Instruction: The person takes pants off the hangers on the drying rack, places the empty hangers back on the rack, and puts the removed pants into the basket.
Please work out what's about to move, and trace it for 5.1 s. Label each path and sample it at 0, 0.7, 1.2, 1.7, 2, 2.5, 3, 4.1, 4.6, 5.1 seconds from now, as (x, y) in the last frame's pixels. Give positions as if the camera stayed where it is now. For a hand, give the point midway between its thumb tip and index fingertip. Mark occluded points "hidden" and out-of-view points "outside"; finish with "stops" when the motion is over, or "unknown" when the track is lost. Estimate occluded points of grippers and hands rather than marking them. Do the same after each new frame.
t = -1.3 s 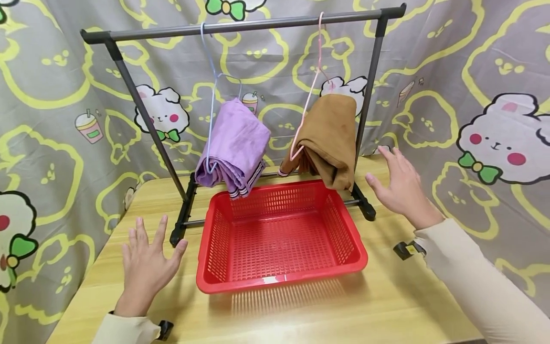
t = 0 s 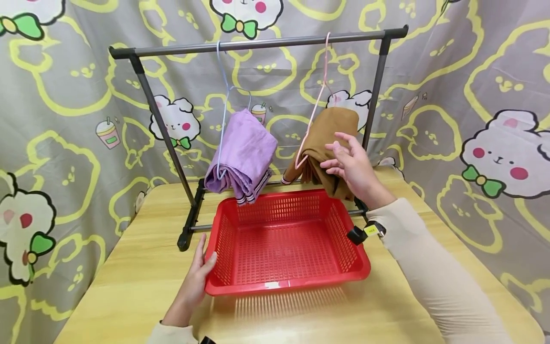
brown pants: (327, 143) (327, 143) (327, 143) (327, 143) (330, 135) (303, 150) (301, 152) (301, 154) stops
right hand: (335, 138) (316, 135) (307, 137) (306, 138) (303, 140) (314, 138) (318, 136) (323, 134) stops

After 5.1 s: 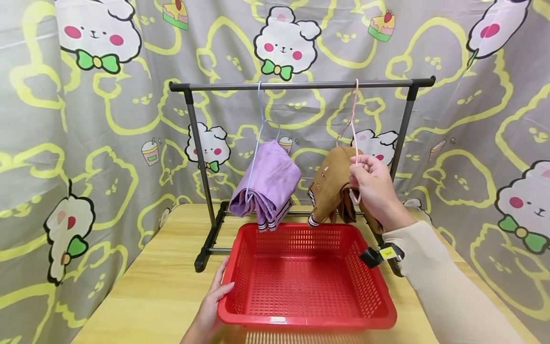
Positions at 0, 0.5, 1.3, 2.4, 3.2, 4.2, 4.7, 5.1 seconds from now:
brown pants: (336, 179) (338, 178) (343, 176) (346, 172) (342, 174) (336, 180) (335, 187) (337, 186)
pink hanger: (352, 127) (356, 126) (360, 121) (363, 116) (356, 119) (346, 123) (348, 124) (354, 125)
right hand: (352, 164) (358, 164) (365, 162) (370, 162) (373, 175) (384, 173) (393, 172) (398, 174)

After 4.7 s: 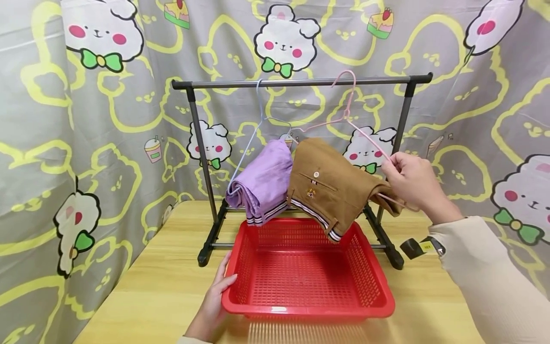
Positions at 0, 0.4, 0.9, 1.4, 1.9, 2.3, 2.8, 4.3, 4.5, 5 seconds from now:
left hand: (233, 263) (233, 263) (228, 256) (223, 236) (246, 223) (269, 219) (285, 215) (327, 218) (329, 216) (330, 204)

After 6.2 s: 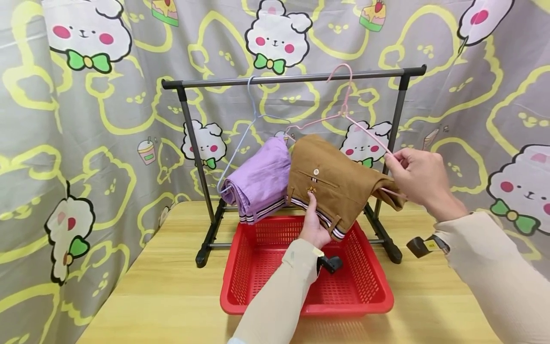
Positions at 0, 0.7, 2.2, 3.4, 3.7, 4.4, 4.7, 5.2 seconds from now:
pink hanger: (345, 116) (342, 114) (345, 115) (351, 114) (355, 114) (356, 109) (356, 112) (356, 115)
right hand: (392, 161) (388, 160) (393, 161) (399, 163) (402, 158) (395, 167) (395, 170) (399, 170)

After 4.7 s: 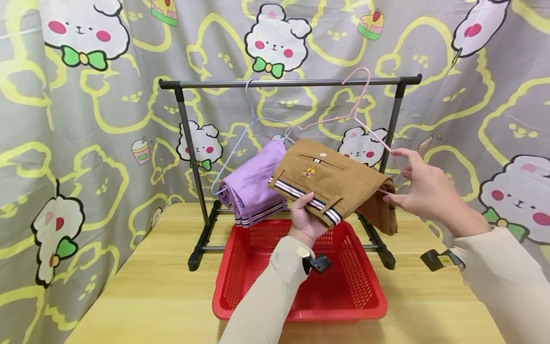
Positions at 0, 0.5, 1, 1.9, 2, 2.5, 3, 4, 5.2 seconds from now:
brown pants: (332, 180) (332, 179) (332, 178) (329, 174) (328, 174) (327, 175) (327, 175) (324, 176) (316, 175)
pink hanger: (354, 118) (354, 121) (354, 122) (352, 125) (353, 125) (352, 126) (356, 127) (355, 127) (367, 132)
left hand: (321, 189) (320, 187) (317, 187) (314, 186) (313, 186) (310, 188) (308, 189) (303, 190) (294, 190)
right hand: (391, 175) (396, 175) (397, 176) (395, 180) (394, 180) (389, 181) (394, 181) (398, 182) (406, 182)

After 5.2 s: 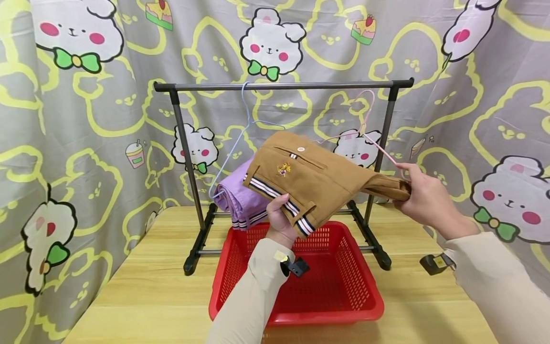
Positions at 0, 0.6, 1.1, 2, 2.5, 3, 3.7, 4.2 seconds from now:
brown pants: (315, 178) (309, 178) (310, 178) (308, 180) (312, 183) (314, 188) (315, 195) (318, 199)
left hand: (293, 192) (287, 190) (285, 191) (280, 188) (283, 190) (283, 189) (289, 192) (294, 195)
right hand: (401, 183) (402, 184) (408, 184) (404, 181) (406, 177) (411, 171) stops

